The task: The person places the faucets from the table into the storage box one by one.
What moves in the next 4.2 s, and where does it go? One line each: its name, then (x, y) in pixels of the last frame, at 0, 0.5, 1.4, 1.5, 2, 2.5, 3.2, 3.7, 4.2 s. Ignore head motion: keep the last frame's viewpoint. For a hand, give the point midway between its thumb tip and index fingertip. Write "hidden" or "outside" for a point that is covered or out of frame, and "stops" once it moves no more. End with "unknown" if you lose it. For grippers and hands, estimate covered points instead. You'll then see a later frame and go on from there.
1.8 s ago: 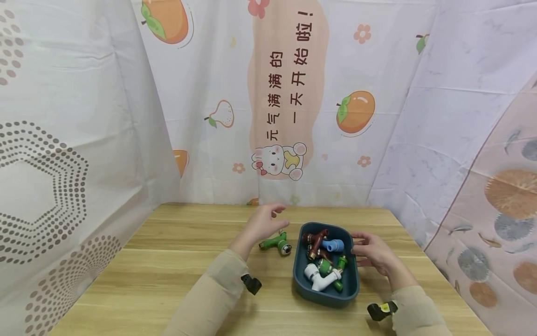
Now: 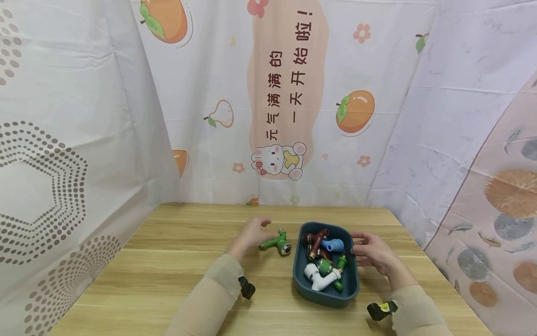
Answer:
left hand: (272, 230) (271, 234) (270, 243) stops

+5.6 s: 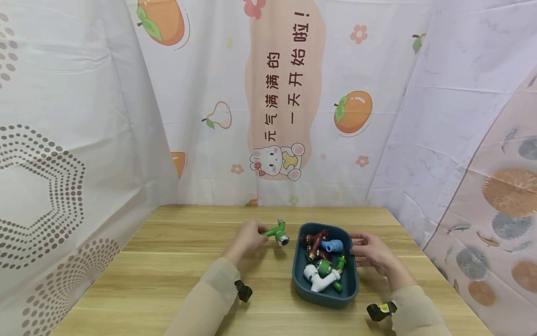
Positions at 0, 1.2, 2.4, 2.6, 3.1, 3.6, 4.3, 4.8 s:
green faucet: (278, 231) (273, 230) (277, 229) (280, 229) (290, 231) (298, 234) (309, 239) (318, 243)
left hand: (266, 239) (261, 237) (265, 235) (268, 235) (278, 237) (287, 240) (297, 244) (306, 245)

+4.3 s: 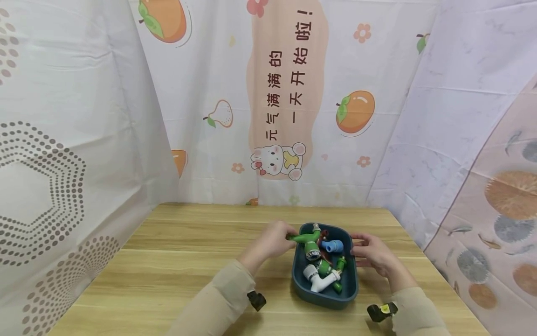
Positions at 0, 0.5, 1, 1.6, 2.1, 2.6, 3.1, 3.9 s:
green faucet: (310, 239) (319, 243) (325, 247) (328, 250) (328, 256) (319, 263) stops
left hand: (297, 244) (307, 245) (313, 248) (316, 252) (316, 258) (316, 253) (313, 249) (296, 229)
right hand: (351, 246) (351, 246) (351, 245) (351, 245) (351, 245) (351, 246) (351, 246) (356, 232)

